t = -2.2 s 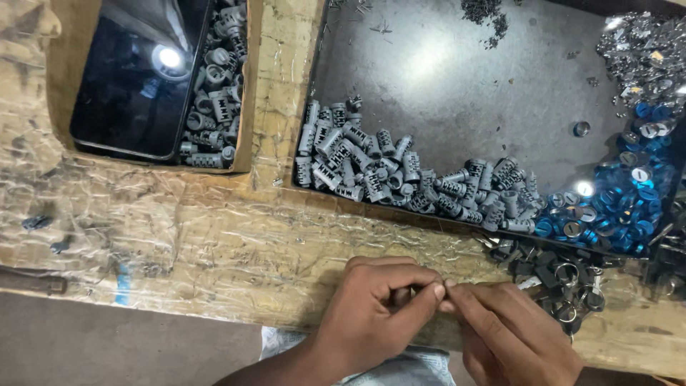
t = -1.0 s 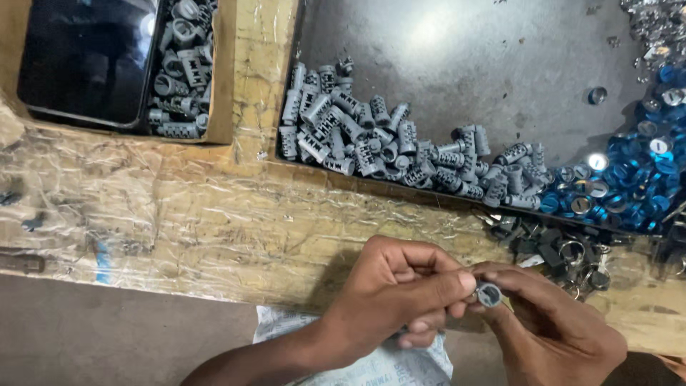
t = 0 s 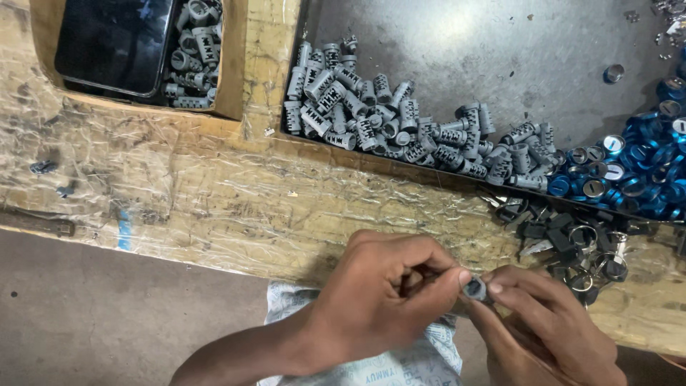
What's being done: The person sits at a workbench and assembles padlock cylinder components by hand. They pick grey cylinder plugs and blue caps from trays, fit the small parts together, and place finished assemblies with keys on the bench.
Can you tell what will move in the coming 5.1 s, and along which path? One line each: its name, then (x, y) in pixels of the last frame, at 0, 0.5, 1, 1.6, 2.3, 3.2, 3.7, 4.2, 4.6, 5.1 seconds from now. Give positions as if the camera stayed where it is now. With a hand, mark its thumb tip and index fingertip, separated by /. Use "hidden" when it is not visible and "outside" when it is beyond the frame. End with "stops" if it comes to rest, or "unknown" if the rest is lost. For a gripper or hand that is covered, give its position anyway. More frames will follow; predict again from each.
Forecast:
grey cylinder plug: (474, 288) (460, 288) (422, 252) (420, 266) (429, 282) (402, 291) (389, 296) (401, 271) (439, 295) (412, 274)
blue lock cap: (613, 74) (613, 74) (613, 74) (584, 84) (449, 279) (414, 288) (399, 293) (410, 270) (447, 294) (418, 274)
black-headed keys on a ring: hidden hidden hidden hidden hidden hidden hidden (623, 273) (559, 333) (462, 283)
left hand: (462, 281)/(456, 285) (443, 281)/(433, 278) (426, 253)/(423, 249) (424, 256)/(421, 250) (428, 287)/(428, 270) (413, 333)/(416, 334) (405, 295)/(404, 281) (415, 272)/(413, 264) (447, 295)/(450, 290) (423, 281)/(430, 269)
right hand: (470, 322)/(474, 287) (449, 308)/(476, 290) (413, 290)/(434, 263) (599, 113)/(602, 84) (465, 273)/(482, 261) (411, 344)/(417, 340) (614, 297)/(616, 295) (620, 295)/(642, 261) (607, 323)/(608, 299) (477, 290)/(480, 297)

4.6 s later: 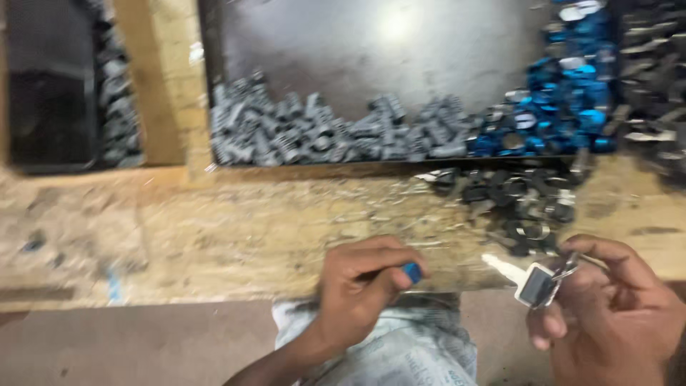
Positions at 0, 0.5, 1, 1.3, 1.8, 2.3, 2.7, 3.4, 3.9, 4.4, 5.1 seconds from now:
grey cylinder plug: (407, 276) (374, 263) hidden hidden hidden (393, 232) (385, 222) (370, 204) stops
blue lock cap: (412, 272) (376, 261) (360, 260) (375, 258) (392, 246) (412, 232) (402, 221) (386, 202) stops
black-headed keys on a ring: (535, 284) (434, 260) (401, 261) (399, 262) (413, 245) (437, 231) (429, 231) (405, 206) stops
left hand: (408, 273)/(418, 269) (383, 265)/(390, 253) (360, 266)/(369, 251) (375, 263)/(381, 256) (398, 245)/(397, 249) (412, 211)/(398, 259) (411, 244)/(416, 209) (414, 245)/(419, 243) (384, 223)/(384, 218) (385, 228)/(393, 233) (399, 239)/(393, 239)
right hand: (576, 262)/(574, 239) (451, 262)/(458, 269) (416, 256)/(430, 274) (396, 263)/(407, 259) (415, 261)/(422, 242) (477, 224)/(463, 206) (518, 15)/outside (446, 251)/(441, 240) (416, 17)/(412, 3) (430, 228)/(436, 227) (441, 229)/(444, 223)

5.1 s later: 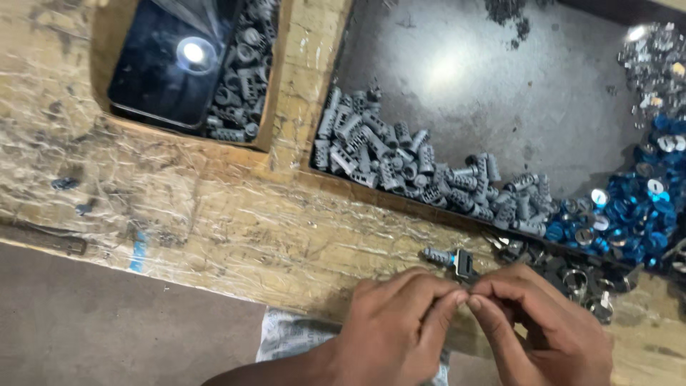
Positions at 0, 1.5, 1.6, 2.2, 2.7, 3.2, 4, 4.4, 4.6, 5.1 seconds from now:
grey cylinder plug: hidden hidden hidden hidden hidden hidden hidden (554, 155) (556, 190) (482, 321)
tiny silver metal shutter: hidden hidden hidden (443, 273) (458, 310) (456, 312) (444, 286) hidden hidden hidden
left hand: (461, 301)/(454, 298) (448, 280)/(438, 285) (451, 280)/(440, 285) (427, 270)/(434, 274) (445, 306)/(457, 309) (441, 309)/(453, 310) (433, 284)/(442, 287) (424, 273)/(426, 280) (434, 269)/(443, 279) (465, 299)/(469, 310)
right hand: (482, 296)/(487, 290) outside outside (448, 286)/(462, 282) (454, 327)/(469, 325) (447, 331)/(463, 333) (465, 309)/(456, 281) (539, 177)/(549, 149) (536, 218)/(544, 187) (479, 334)/(480, 304)

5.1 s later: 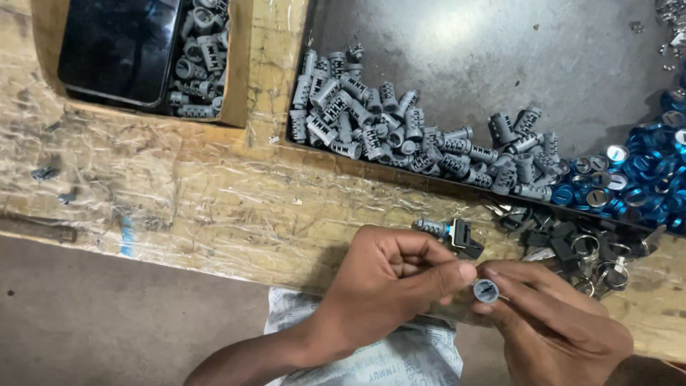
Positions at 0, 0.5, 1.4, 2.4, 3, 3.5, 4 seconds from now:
grey cylinder plug: (486, 291) (477, 298) (470, 292) (414, 270) (420, 257) (434, 339) (429, 319)
blue lock cap: hidden hidden hidden hidden (595, 103) (438, 340) (432, 316)
left hand: (462, 270)/(468, 280) (457, 288)/(459, 293) (445, 317)/(459, 288) (414, 264)/(413, 259) (415, 256)/(416, 250) (434, 333)/(421, 320) (443, 315)/(446, 308)
right hand: (482, 303)/(483, 273) (476, 307)/(483, 282) (459, 297)/(472, 282) (663, 87)/(680, 83) (593, 139)/(597, 127) (425, 361)/(437, 332) (429, 328)/(445, 318)

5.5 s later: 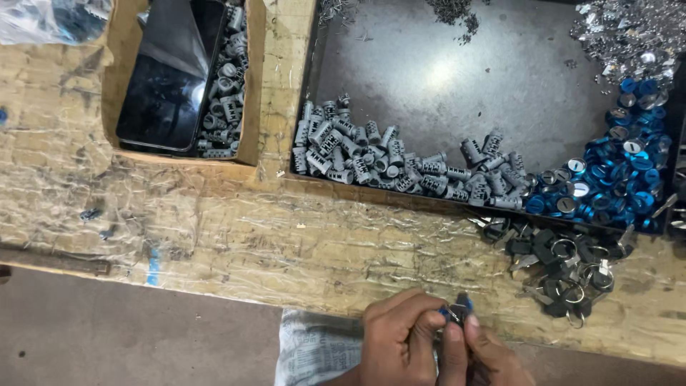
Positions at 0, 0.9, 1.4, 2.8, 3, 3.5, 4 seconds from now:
left hand: (444, 308)/(441, 308) (419, 268)/(396, 288) (449, 301)/(455, 304) (448, 277)/(453, 277) (449, 277)/(452, 277) (432, 274)/(432, 276) (428, 261)/(423, 266)
right hand: (468, 325)/(460, 322) (580, 78)/(583, 77) (497, 326)/(488, 303) (501, 287)/(492, 279) (494, 293)/(488, 287) (471, 250)/(472, 242) (390, 47)/(379, 35)

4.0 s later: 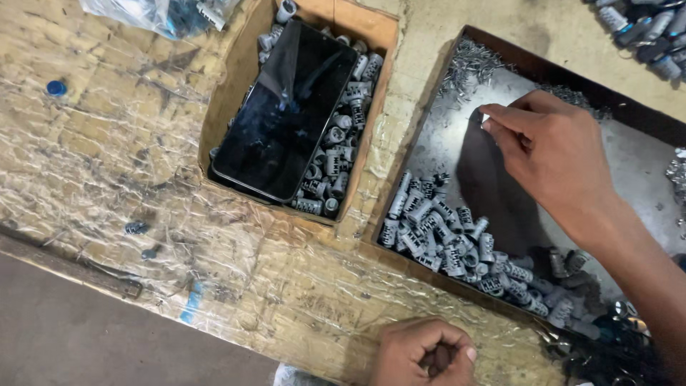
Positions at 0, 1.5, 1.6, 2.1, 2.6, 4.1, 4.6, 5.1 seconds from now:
grey cylinder plug: hidden hidden hidden hidden hidden hidden (567, 256) outside
left hand: (467, 351)/(461, 354) (470, 344)/(465, 346) (468, 341)/(463, 344) (471, 350)/(468, 348) (461, 329)/(460, 332) outside (472, 366)/(467, 373) outside
right hand: (490, 133)/(482, 118) (515, 158)/(512, 149) (517, 155)/(506, 141) (510, 171)/(506, 159) (524, 204)/(520, 196) outside (574, 270)/(591, 254) outside/(544, 371)

